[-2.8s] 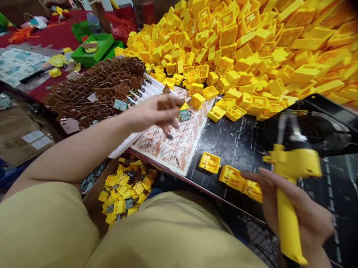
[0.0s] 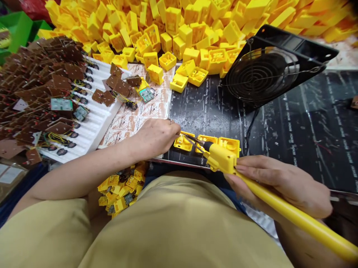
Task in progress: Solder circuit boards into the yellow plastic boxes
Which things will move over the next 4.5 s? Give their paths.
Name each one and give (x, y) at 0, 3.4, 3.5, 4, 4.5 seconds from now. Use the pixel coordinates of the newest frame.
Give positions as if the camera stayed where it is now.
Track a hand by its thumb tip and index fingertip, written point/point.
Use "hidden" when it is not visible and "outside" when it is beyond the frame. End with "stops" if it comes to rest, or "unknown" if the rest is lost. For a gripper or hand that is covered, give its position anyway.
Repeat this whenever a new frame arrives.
yellow soldering gun: (233, 166) hidden hidden (281, 120) (336, 114)
small wired circuit board: hidden hidden hidden (164, 44) (245, 125)
bunch of brown circuit boards: (119, 86) (114, 76) (114, 77) (116, 81) (117, 86)
left hand: (175, 133)/(171, 135) (141, 97)/(149, 96) unknown

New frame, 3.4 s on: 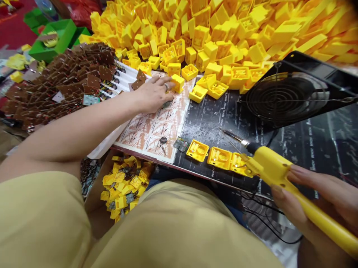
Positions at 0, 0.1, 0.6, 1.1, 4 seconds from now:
yellow soldering gun: hidden hidden (309, 145) outside (279, 202)
small wired circuit board: hidden hidden (197, 61) (268, 144) hidden
bunch of brown circuit boards: (140, 80) (140, 82) (141, 86) (141, 90) (141, 90)

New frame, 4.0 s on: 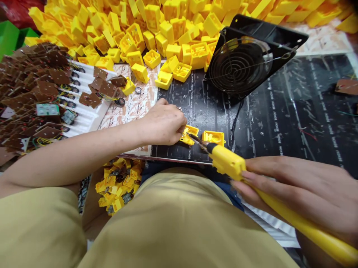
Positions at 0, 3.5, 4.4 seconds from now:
yellow soldering gun: (236, 168) (233, 159) hidden
right hand: (231, 178)/(240, 179) (237, 171)/(233, 168) unknown

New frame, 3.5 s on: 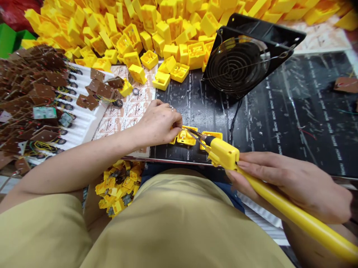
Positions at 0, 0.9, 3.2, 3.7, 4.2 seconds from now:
yellow soldering gun: (231, 160) hidden (284, 152) (281, 153) hidden
small wired circuit board: hidden hidden (166, 130) (163, 138) (163, 139)
left hand: (176, 128)/(175, 130) (177, 129)/(175, 132) (179, 120)/(178, 123) (179, 132)/(180, 136) (178, 133)/(179, 136)

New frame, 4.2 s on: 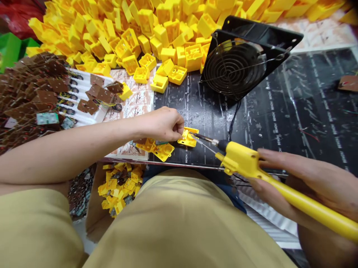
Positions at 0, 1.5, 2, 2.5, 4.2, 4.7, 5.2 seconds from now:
yellow soldering gun: hidden (253, 156) (255, 155) hidden hidden hidden (251, 128)
yellow plastic box: (159, 83) (159, 83) (159, 83) (159, 83) (159, 83) (163, 100) (167, 121)
yellow plastic box: (177, 75) (177, 75) (177, 75) (177, 75) (177, 75) (178, 77) (186, 130)
yellow plastic box: (165, 69) (165, 69) (165, 69) (165, 69) (165, 69) (163, 99) (160, 137)
left hand: (176, 136)/(177, 139) (169, 142)/(173, 133) (179, 128)/(179, 129) (179, 130)/(177, 132) (97, 191)/(105, 177) (180, 78)/(177, 69) (166, 147)/(164, 116)

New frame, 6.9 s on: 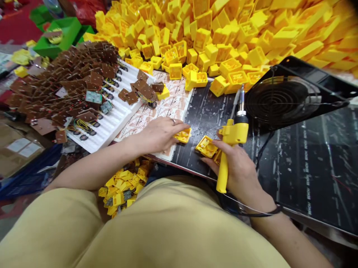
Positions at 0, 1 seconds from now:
yellow soldering gun: (232, 138) (274, 142)
yellow plastic box: (206, 147) (216, 149)
yellow plastic box: (219, 156) (237, 157)
yellow plastic box: (182, 135) (193, 143)
left hand: (178, 142)/(190, 130) (184, 36)/(163, 42)
right hand: (208, 158)/(215, 141) (242, 160)/(253, 141)

